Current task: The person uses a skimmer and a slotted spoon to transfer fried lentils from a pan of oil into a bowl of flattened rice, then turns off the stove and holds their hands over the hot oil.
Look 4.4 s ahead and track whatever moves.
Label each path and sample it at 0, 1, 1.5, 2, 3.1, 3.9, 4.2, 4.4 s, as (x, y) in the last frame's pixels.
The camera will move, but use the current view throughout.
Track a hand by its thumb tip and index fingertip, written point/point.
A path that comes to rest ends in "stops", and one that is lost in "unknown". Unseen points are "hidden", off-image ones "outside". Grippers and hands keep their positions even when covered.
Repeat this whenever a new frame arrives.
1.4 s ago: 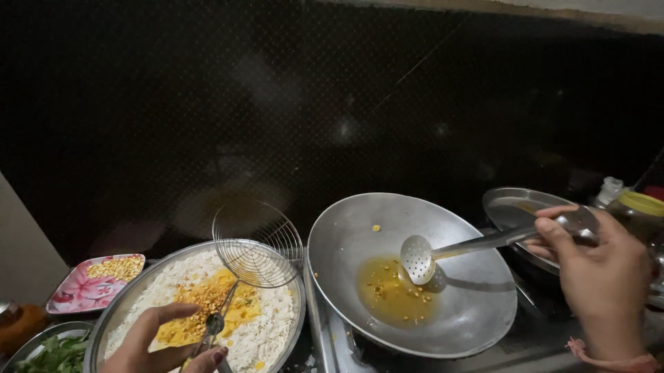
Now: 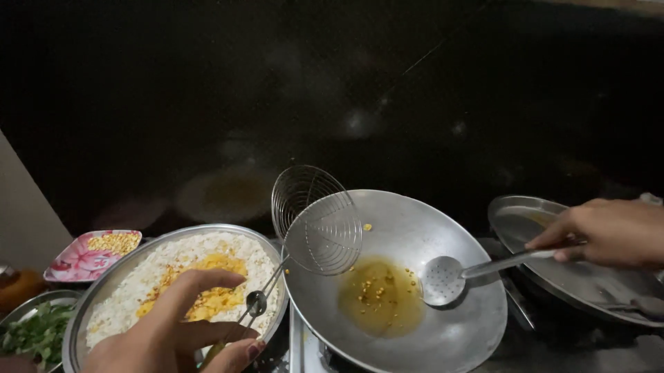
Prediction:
wire skimmer with yellow handle: (293, 251) (277, 262) (280, 264) (278, 270) stops
steel slotted spoon: (496, 265) (425, 271) (465, 248) (452, 257) (452, 252) (468, 254) (460, 267) (458, 274)
left hand: (252, 339)/(232, 287) (235, 360)/(207, 307) outside/(212, 311) (216, 368)/(206, 311) outside/(206, 313) outside/(205, 314) stops
right hand: (561, 265)/(540, 256) (480, 265)/(466, 261) (523, 242)/(505, 237) (506, 250)/(492, 246) (511, 249)/(487, 242) (537, 241)/(508, 237) (534, 252)/(500, 248) (533, 255)/(493, 251)

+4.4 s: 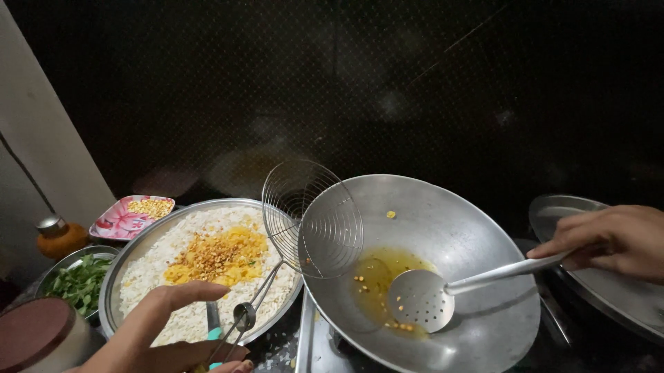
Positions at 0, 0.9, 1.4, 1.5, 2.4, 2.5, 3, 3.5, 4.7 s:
wire skimmer with yellow handle: (284, 256) (283, 258) (279, 261) (279, 261) (270, 256) (265, 252) (244, 237) (197, 244) (151, 229)
steel slotted spoon: (480, 279) (458, 254) (466, 246) (461, 247) (424, 259) (419, 261) (399, 255) (399, 237) (395, 184)
left hand: (210, 363)/(212, 290) (208, 357)/(207, 294) (206, 352)/(206, 295) (212, 355)/(207, 294) (202, 352)/(192, 293) (197, 348)/(191, 291) (190, 330)/(171, 273) (162, 307)/(145, 271) (135, 293)/(122, 257)
right hand: (572, 269)/(524, 258) (540, 252)/(510, 246) (532, 253)/(518, 245) (527, 254)/(514, 247) (486, 265)/(477, 253) (481, 269)/(470, 256) (467, 269)/(457, 259) (469, 255)/(466, 247) (452, 215)/(453, 203)

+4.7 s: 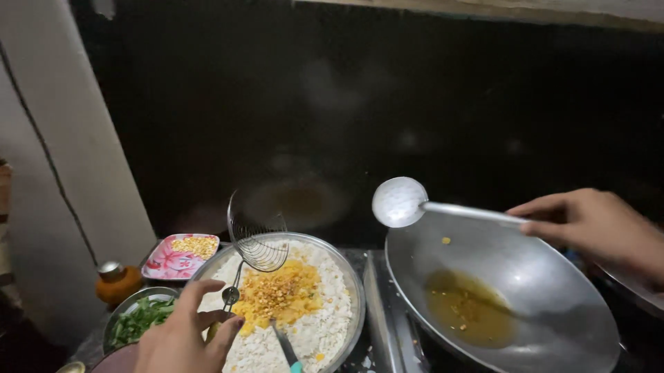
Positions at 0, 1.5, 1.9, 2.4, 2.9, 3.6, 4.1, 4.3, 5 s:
wire skimmer with yellow handle: (243, 261) (337, 263) (334, 261) (331, 258) (261, 246) (304, 252) (356, 259) (354, 260) (346, 261)
steel slotted spoon: (459, 210) (503, 287) (513, 309) (492, 310) (447, 258) (506, 232) (545, 299) (544, 299) (519, 299)
left hand: (235, 324)/(217, 289) (281, 336)/(270, 292) (276, 334)/(263, 292) (270, 334)/(266, 289) (230, 315)/(206, 281) (262, 316)/(244, 280) (314, 327)/(294, 280) (315, 333)/(293, 284) (306, 330)/(286, 286)
right hand: (522, 237)/(516, 226) (575, 303)/(567, 290) (605, 327)/(590, 313) (586, 328)/(574, 317) (523, 277)/(514, 270) (578, 243)/(566, 230) (616, 310)/(600, 298) (619, 308)/(605, 297) (589, 310)/(577, 295)

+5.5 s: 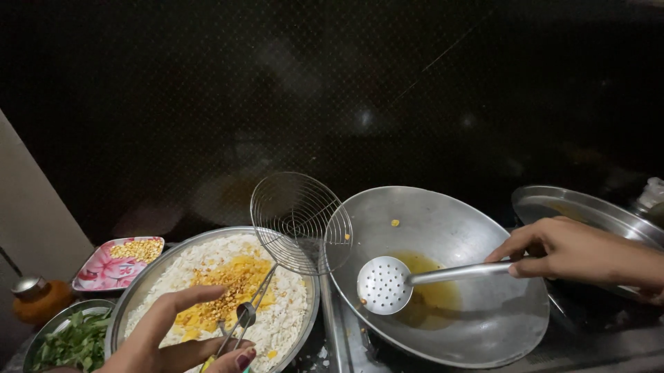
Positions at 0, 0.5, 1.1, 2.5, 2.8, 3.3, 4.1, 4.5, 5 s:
wire skimmer with yellow handle: (279, 261) (274, 260) (276, 261) (269, 263) (271, 262) (269, 265) (245, 260) (158, 275) (147, 321)
steel slotted spoon: (446, 274) (451, 259) (479, 267) (461, 251) (459, 258) (441, 260) (407, 244) (309, 190) (264, 193)
left hand: (234, 342)/(214, 293) (228, 336)/(212, 293) (232, 337)/(212, 293) (207, 340)/(204, 299) (213, 337)/(206, 294) (204, 338)/(205, 297) (207, 336)/(183, 295) (161, 348)/(121, 300) (151, 346)/(130, 333)
right hand: (514, 275)/(499, 264) (523, 261)/(507, 254) (541, 269)/(530, 259) (521, 253)/(507, 247) (517, 262)/(505, 254) (493, 264)/(486, 257) (479, 251)/(466, 248) (343, 199)/(327, 184) (267, 198)/(265, 196)

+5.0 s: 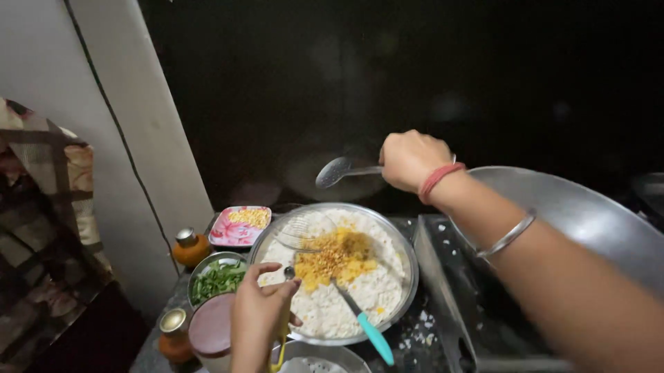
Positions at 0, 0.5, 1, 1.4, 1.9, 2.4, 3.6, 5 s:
wire skimmer with yellow handle: (293, 261) (297, 270) (294, 284) stops
steel slotted spoon: (368, 170) (363, 243) (355, 249) (345, 248) stops
gas lighter: hidden hidden hidden hidden hidden hidden outside (617, 372)
left hand: (298, 279)/(278, 269) (323, 302)/(301, 279) (386, 311)/(376, 294) outside/(519, 366) (527, 370)/(518, 357) outside outside outside
right hand: (394, 168)/(389, 168) (374, 272)/(368, 251) (396, 308)/(390, 279) (526, 364)/(522, 352) (524, 344)/(518, 332) (549, 360)/(555, 354) outside outside

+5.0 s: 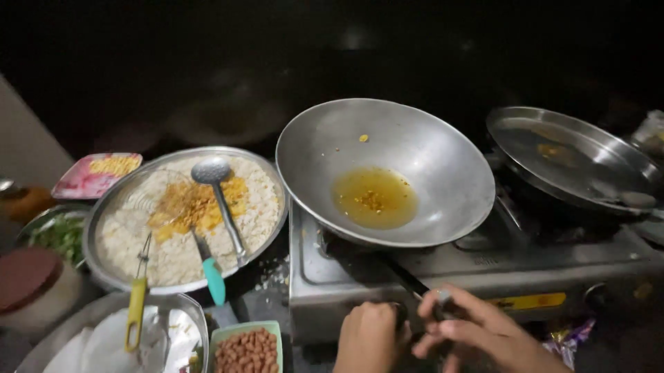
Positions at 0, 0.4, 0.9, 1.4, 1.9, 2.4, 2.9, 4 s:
gas lighter: (417, 287) (420, 279) (400, 273) (401, 270) (403, 271) (461, 320) (451, 293) (446, 284)
black stove knob: (392, 314) (404, 321) (408, 322) (411, 322) (412, 320) (409, 317) (411, 321) (403, 321)
left hand: (407, 328)/(393, 327) (409, 332)/(400, 330) (414, 321)/(410, 322) (413, 318)/(399, 328) (410, 315)/(401, 325) (414, 314)/(403, 324) (414, 314)/(408, 337) (408, 317)/(407, 336)
right hand: (445, 324)/(433, 316) (433, 307)/(405, 288) (397, 297)/(384, 269) (394, 286)/(386, 270) (399, 286)/(389, 271) (442, 363)/(442, 336) (424, 335)/(434, 299) (413, 318)/(409, 307)

